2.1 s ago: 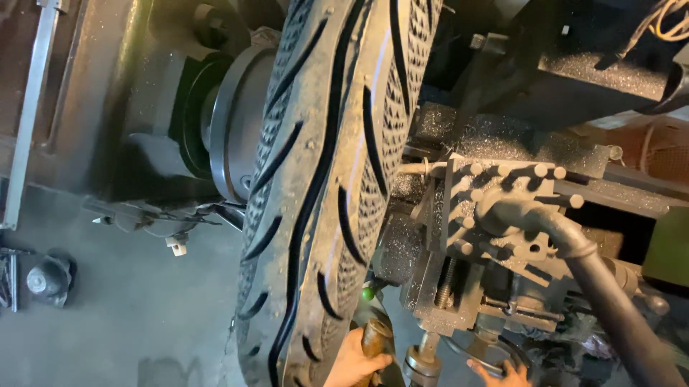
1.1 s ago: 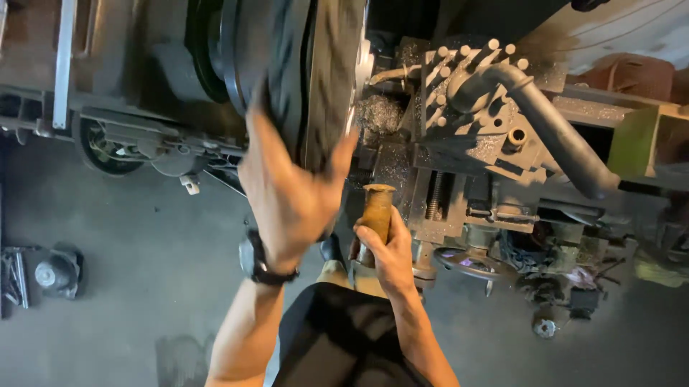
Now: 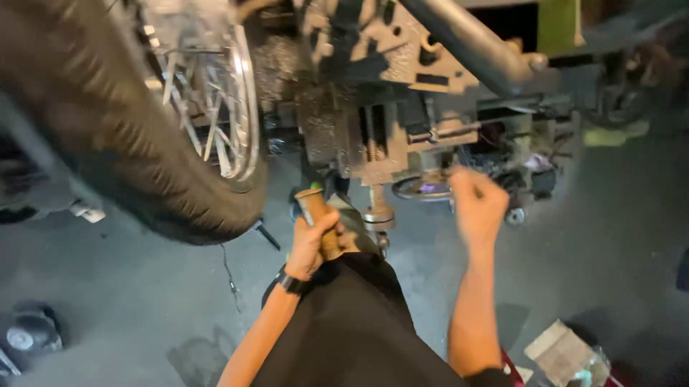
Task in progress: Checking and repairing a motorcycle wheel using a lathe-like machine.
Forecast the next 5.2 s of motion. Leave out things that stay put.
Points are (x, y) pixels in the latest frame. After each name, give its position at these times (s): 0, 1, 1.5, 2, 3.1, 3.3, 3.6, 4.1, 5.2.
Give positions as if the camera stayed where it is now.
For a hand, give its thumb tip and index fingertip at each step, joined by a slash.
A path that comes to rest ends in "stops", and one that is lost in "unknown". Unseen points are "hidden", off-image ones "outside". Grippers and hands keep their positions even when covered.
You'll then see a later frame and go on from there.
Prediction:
spoked motorcycle wheel with tire: (140, 97) (140, 97) (140, 97) (140, 97) (183, 50) (182, 42) (197, 53) (174, 61) (156, 62)
short thick brass bar: (320, 223) (328, 224) (328, 227) (329, 228) (322, 205) (297, 204) (302, 201) (305, 207) (315, 205)
left hand: (334, 217)/(334, 213) (346, 220)/(343, 225) (346, 224)/(344, 229) (346, 224)/(344, 228) (149, 112)/outside (161, 60)/(12, 25) (257, 213)/(183, 201) (78, 166)/(36, 139) (83, 183)/(66, 160)
right hand: (455, 180)/(453, 179) (455, 193)/(450, 198) (449, 196)/(448, 198) (461, 192)/(458, 200) (306, 207)/(310, 178) (284, 213)/(283, 188) (288, 206)/(289, 184) (294, 211)/(297, 195) (302, 207)/(306, 195)

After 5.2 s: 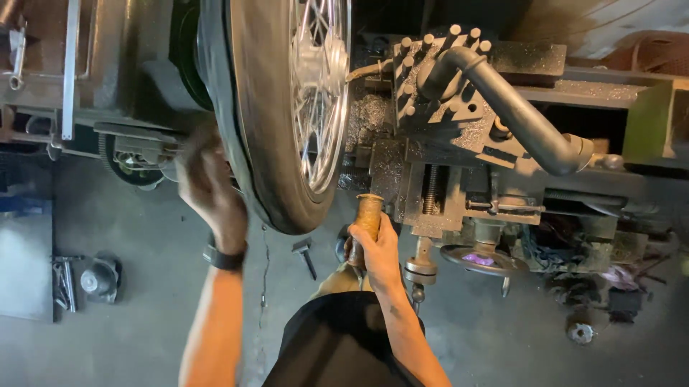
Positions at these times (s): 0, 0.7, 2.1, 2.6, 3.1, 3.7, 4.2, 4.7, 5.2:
spoked motorcycle wheel with tire: (280, 91) (282, 92) (298, 82) (300, 82) (300, 87) (298, 85) (295, 83) (285, 83) (288, 84)
short thick brass bar: (365, 228) (368, 227) (378, 217) (357, 221) (377, 230) (376, 234) (376, 235) (380, 239) (371, 244)
left hand: (214, 153)/(211, 136) (319, 232)/(300, 216) (296, 145)/(222, 98) (298, 147)/(223, 99) (322, 220)/(285, 197) (225, 33)/(190, 10) (314, 233)/(301, 219) (185, 15)/(181, 4) (289, 148)/(220, 128)
right hand: (353, 226)/(359, 218) (356, 228)/(363, 217) (372, 222)/(389, 206) (358, 226)/(375, 209) (376, 235)/(391, 217) (374, 238)/(387, 220) (373, 239)/(385, 222) (375, 242)/(389, 224) (368, 248)/(380, 229)

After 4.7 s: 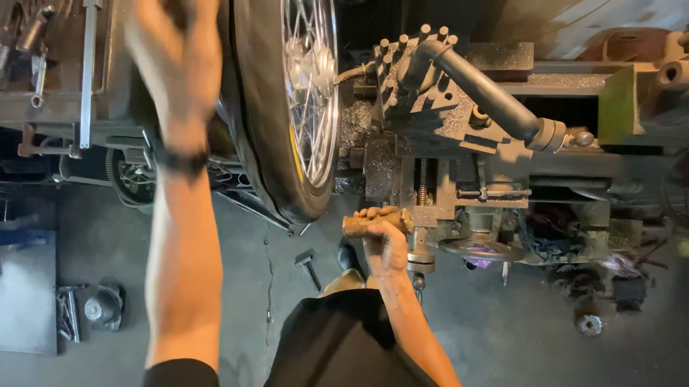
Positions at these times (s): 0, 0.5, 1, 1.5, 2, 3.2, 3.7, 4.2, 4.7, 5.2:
spoked motorcycle wheel with tire: (280, 91) (282, 93) (281, 89) (295, 98) (332, 60) (308, 84) (290, 103) (295, 94) (287, 52) (287, 52)
short thick brass bar: (377, 224) (369, 230) (368, 232) (340, 274) (334, 280) (342, 296) (316, 299) (330, 296) (304, 276) (293, 161)
left hand: (194, 17)/(189, 9) (286, 139)/(224, 123) (248, 195)/(246, 196) (287, 33)/(237, 17) (317, 257)/(300, 243) (325, 226)/(299, 209) (236, 85)/(199, 60) (314, 209)/(272, 177) (313, 257)/(324, 246) (316, 167)/(298, 169)
right hand: (373, 227)/(384, 210) (366, 233)/(376, 215) (371, 227)/(381, 210) (365, 251)/(376, 234) (358, 259)/(368, 244) (358, 277)/(368, 265) (337, 277)/(346, 265) (349, 276)/(359, 264) (328, 254)/(332, 245) (260, 284)/(261, 260)

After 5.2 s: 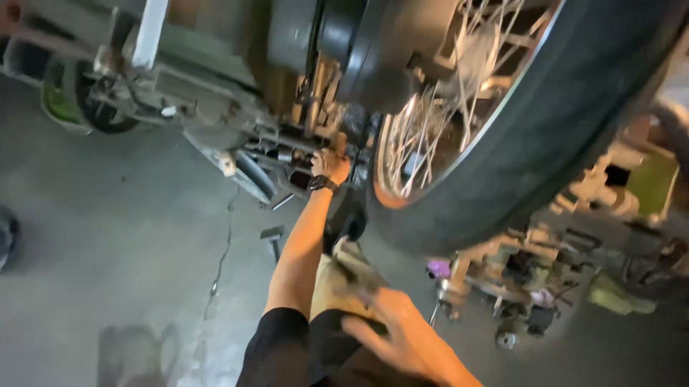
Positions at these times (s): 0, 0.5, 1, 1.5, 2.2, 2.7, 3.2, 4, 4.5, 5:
T-handle chuck key: hidden hidden (305, 219) (495, 311) (522, 306) (368, 216) outside outside outside outside
lathe carriage handwheel: (497, 288) (497, 288) (500, 285) (503, 282) (486, 274) (495, 282) (506, 292) stops
left hand: (346, 156)/(323, 151) (365, 153)/(360, 147) (306, 227)/(299, 220) (469, 322)/(479, 307) (504, 324)/(508, 305) (347, 277)/(342, 241) outside outside outside (397, 78)/(388, 46)
right hand: (350, 323)/(345, 288) (461, 321)/(447, 310) (560, 321)/(576, 311) (512, 310)/(538, 310) (459, 304)/(458, 298) outside outside outside outside outside

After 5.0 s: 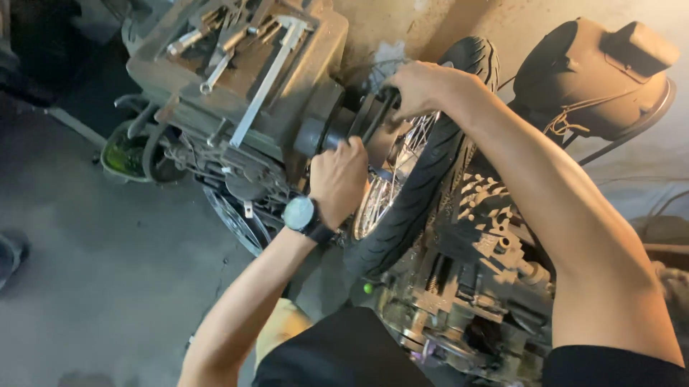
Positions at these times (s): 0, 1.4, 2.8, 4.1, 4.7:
T-handle chuck key: (375, 118) (346, 85) (390, 99) (353, 73) (384, 91)
left hand: (356, 173)/(353, 157) (346, 113)/(351, 86) (385, 93)/(388, 91) (342, 58)/(336, 37) (388, 104)/(384, 96)

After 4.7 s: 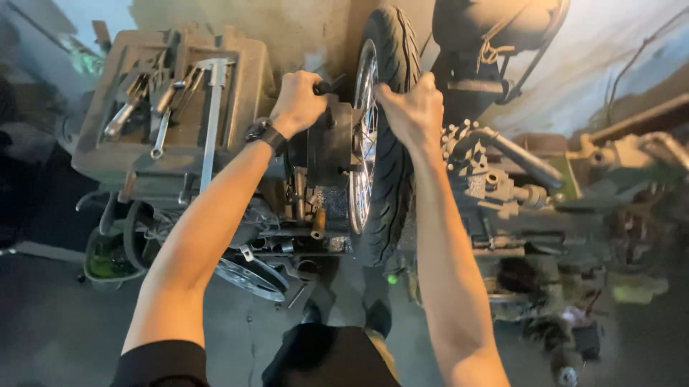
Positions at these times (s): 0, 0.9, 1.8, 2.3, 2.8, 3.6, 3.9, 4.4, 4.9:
spoked motorcycle wheel with tire: (383, 134) (388, 134) (353, 181) (353, 181) (353, 181) (376, 143) (381, 149) (386, 163) (386, 145)
T-handle chuck key: (323, 86) (322, 85) (301, 147) (281, 113) (297, 102) (329, 80) (317, 63) (323, 80) (331, 89)
left hand: (331, 96)/(325, 91) (333, 86)/(321, 88) (274, 169)/(269, 161) (244, 142)/(238, 136) (256, 142)/(250, 138) (341, 84)/(333, 83) (332, 69)/(314, 75) (336, 84)/(325, 88) (338, 92)/(332, 90)
right hand: (380, 93)/(419, 92) (360, 256)/(378, 240) (313, 140)/(330, 96) unknown

